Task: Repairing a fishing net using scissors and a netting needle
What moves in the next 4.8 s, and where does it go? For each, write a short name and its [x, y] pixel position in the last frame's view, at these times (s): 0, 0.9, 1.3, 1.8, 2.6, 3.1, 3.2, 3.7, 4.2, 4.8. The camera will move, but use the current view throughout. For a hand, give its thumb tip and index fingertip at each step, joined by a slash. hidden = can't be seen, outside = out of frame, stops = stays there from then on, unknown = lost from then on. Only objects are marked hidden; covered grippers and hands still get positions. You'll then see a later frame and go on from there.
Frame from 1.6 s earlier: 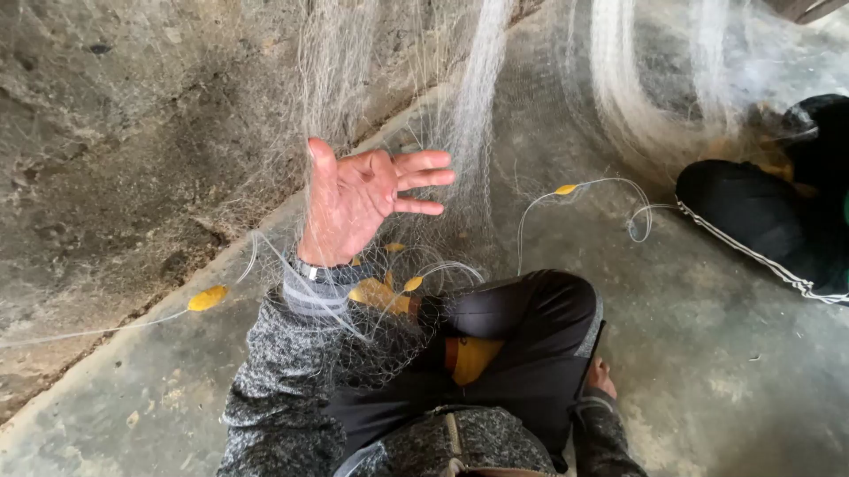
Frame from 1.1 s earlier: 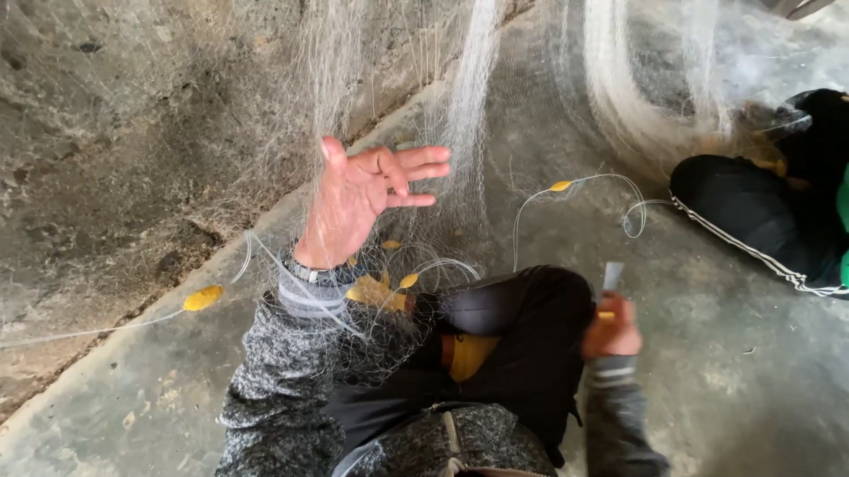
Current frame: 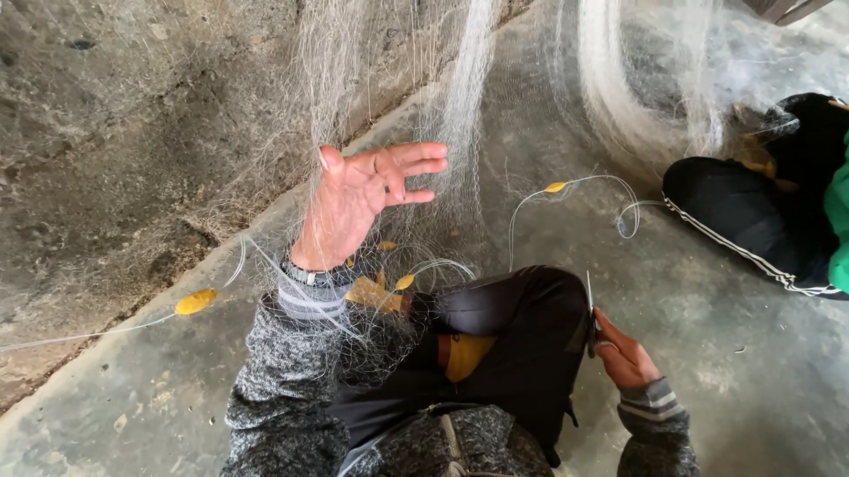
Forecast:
black-handled scissors: [592, 318] [457, 204] [453, 188] [451, 186] [464, 214] [467, 189] [465, 191] [462, 191] [459, 193] [455, 193]
yellow netting needle: hidden [481, 254] [470, 245] [470, 243] [512, 269] [505, 245] [503, 248] [500, 248] [497, 249] [493, 249]
left hand: [322, 151]/[401, 198] [356, 166]/[427, 211] [361, 168]/[424, 214] [366, 172]/[423, 217] [340, 167]/[418, 212] [362, 171]/[426, 210] [368, 172]/[423, 209] [383, 177]/[420, 214] [359, 168]/[421, 215] [363, 170]/[419, 218]
right hand: [602, 343]/[597, 310] [461, 233]/[468, 203] [457, 221]/[467, 187] [460, 221]/[467, 187] [457, 269]/[463, 222] [486, 227]/[484, 187] [485, 232]/[480, 190] [483, 231]/[477, 189] stops

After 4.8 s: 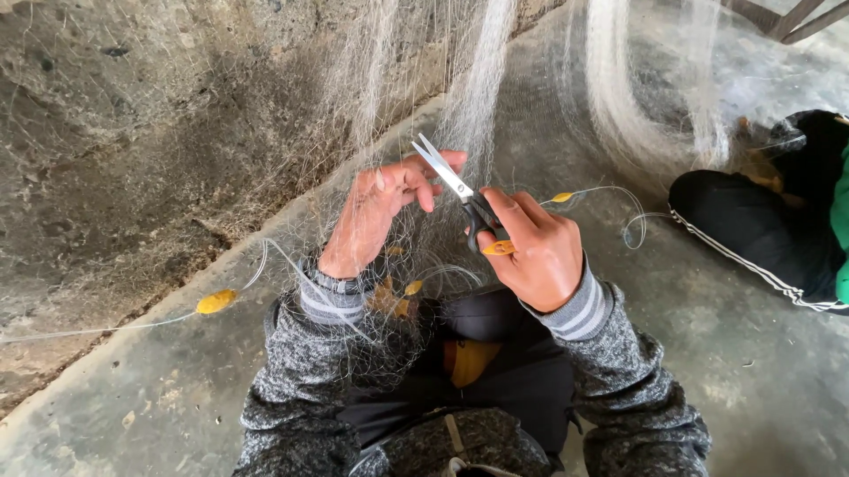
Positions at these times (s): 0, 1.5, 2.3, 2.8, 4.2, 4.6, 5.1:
black-handled scissors: [464, 193] [471, 189] [450, 194] [445, 193] [440, 200] [438, 199] [481, 194]
yellow netting needle: [500, 248] [497, 247] [480, 249] [475, 248] [472, 256] [470, 255] [515, 255]
left hand: [380, 165]/[430, 214] [371, 166]/[430, 212] [366, 168]/[429, 217] [365, 166]/[435, 220] [361, 166]/[427, 218] [360, 167]/[426, 219] [342, 161]/[427, 215]
right hand: [485, 231]/[483, 192] [484, 222]/[488, 191] [470, 226]/[468, 192] [463, 227]/[461, 191] [456, 235]/[451, 201] [453, 234]/[450, 200] [465, 238]/[477, 208]

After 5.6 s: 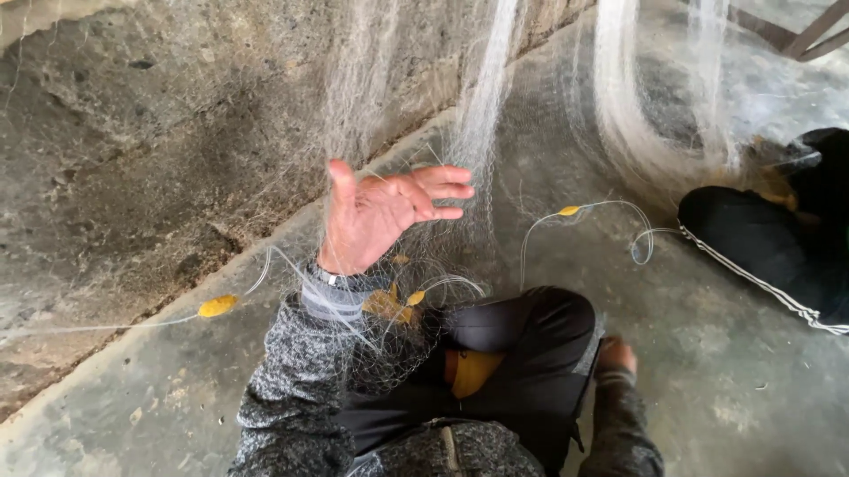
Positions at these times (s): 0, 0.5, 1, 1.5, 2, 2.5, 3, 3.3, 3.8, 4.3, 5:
yellow netting needle: [527, 239] [538, 220] [548, 202] [469, 154] [490, 164] [508, 168] [519, 173] [517, 177] [509, 176] [499, 178] [508, 183]
translucent fishing net with yellow floats: [398, 201] [397, 192] [391, 188] [392, 185] [411, 177] [427, 175] [433, 176] [437, 178] [428, 174] [416, 172] [425, 177]
left hand: [323, 163]/[424, 219] [334, 155]/[421, 216] [332, 148]/[414, 212] [310, 156]/[409, 179] [366, 154]/[378, 146] [390, 140]/[418, 122] [390, 136]/[405, 155] [390, 144]/[420, 132] [384, 124]/[402, 129] [332, 142]/[368, 156] [306, 158]/[386, 172]
right hand: [609, 339]/[602, 343] [619, 319]/[622, 326] [517, 183]/[506, 159] [431, 151]/[428, 141] [450, 152]/[442, 151] [465, 153]/[460, 152] [478, 157]/[475, 155] [476, 161]/[474, 162] [470, 161]/[465, 163] [457, 164]/[457, 166] [466, 165]/[464, 172]

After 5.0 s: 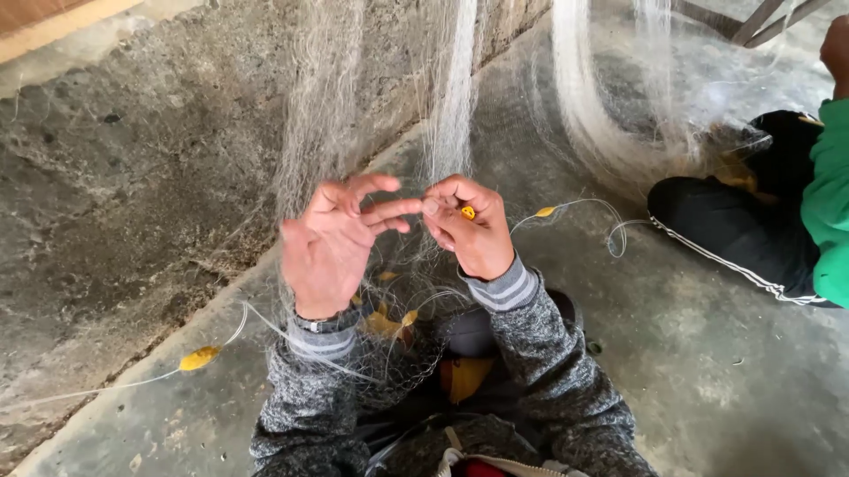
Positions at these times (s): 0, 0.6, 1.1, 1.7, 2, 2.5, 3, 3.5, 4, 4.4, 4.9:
yellow netting needle: [467, 212] [467, 210] [471, 193] [574, 183] [439, 126] [379, 111] [402, 91] [473, 93] [406, 108] [405, 112] [504, 108]
translucent fishing net with yellow floats: [387, 217] [388, 221] [384, 222] [361, 223] [363, 233] [359, 232] [359, 235] [367, 235] [360, 238] [365, 237] [364, 230]
left hand: [271, 216]/[349, 219] [316, 236]/[375, 242] [316, 248]/[373, 244] [247, 277]/[350, 227] [285, 238]/[364, 229] [317, 236]/[366, 215] [352, 236]/[364, 238] [343, 230]/[353, 227] [334, 233]/[372, 216] [361, 226]/[373, 228] [333, 226]/[346, 221]
right hand: [426, 199]/[426, 205] [425, 202]/[423, 201] [442, 188]/[433, 165] [544, 181]/[510, 178] [419, 104]/[407, 138] [366, 83]/[353, 112] [398, 52]/[375, 93] [476, 47]/[452, 89] [401, 67]/[381, 107] [392, 88]/[379, 115] [485, 106]/[441, 86]

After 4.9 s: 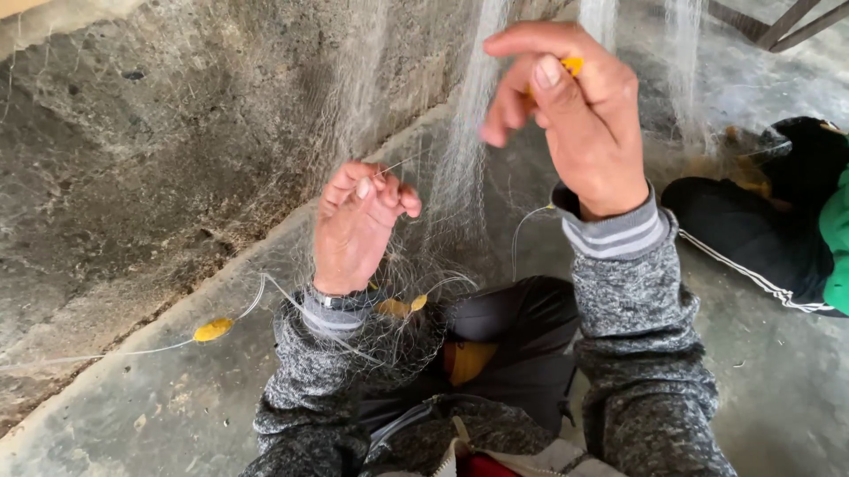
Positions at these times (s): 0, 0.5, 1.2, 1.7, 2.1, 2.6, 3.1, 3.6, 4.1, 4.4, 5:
yellow netting needle: [557, 72] [450, 129] [430, 149] [406, 148] [419, 150] [426, 152] [415, 162] [438, 244] [452, 195] [456, 198] [450, 182]
left hand: [365, 191]/[378, 187] [368, 202]/[377, 200] [368, 204]/[377, 201] [371, 203]/[381, 202] [365, 202]/[373, 207] [374, 202]/[382, 204] [381, 200]/[389, 199] [383, 206]/[391, 205] [389, 205]/[400, 201] [396, 206]/[403, 203] [402, 206]/[409, 202]
right hand: [541, 66]/[492, 48] [468, 133]/[425, 118] [434, 147]/[427, 138] [404, 148]/[379, 133] [410, 151]/[393, 128] [416, 148]/[399, 127] [439, 152]/[416, 148] [460, 248]/[425, 237] [452, 188]/[442, 166] [458, 189]/[438, 180] [444, 176]/[420, 158]

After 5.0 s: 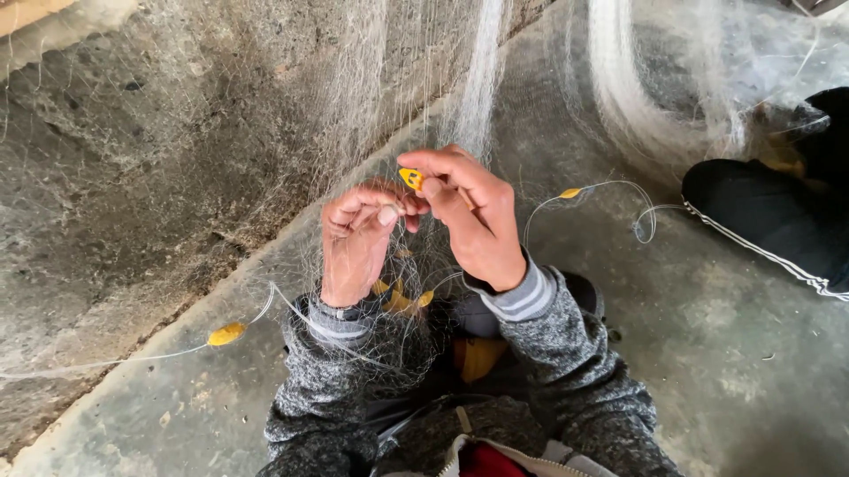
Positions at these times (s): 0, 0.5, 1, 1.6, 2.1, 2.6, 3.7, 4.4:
yellow netting needle: [435, 188] [433, 190] [439, 269] [433, 197] [430, 193] [430, 186] [427, 191] [412, 191]
translucent fishing net with yellow floats: [398, 209] [390, 204] [382, 205] [380, 206] [379, 211] [375, 212] [365, 221] [357, 224]
left hand: [391, 213]/[398, 208] [364, 199]/[368, 192] [365, 195]/[366, 190] [366, 199]/[361, 189] [366, 196]/[367, 189] [361, 202]/[363, 194] [347, 211]/[353, 200] [317, 201]/[316, 152]
right hand: [428, 183]/[403, 164] [437, 198]/[427, 188] [443, 296]/[428, 300] [410, 204]/[397, 188] [412, 187]/[398, 185] [413, 177]/[400, 178] [414, 180]/[397, 182] [398, 178]/[383, 185]

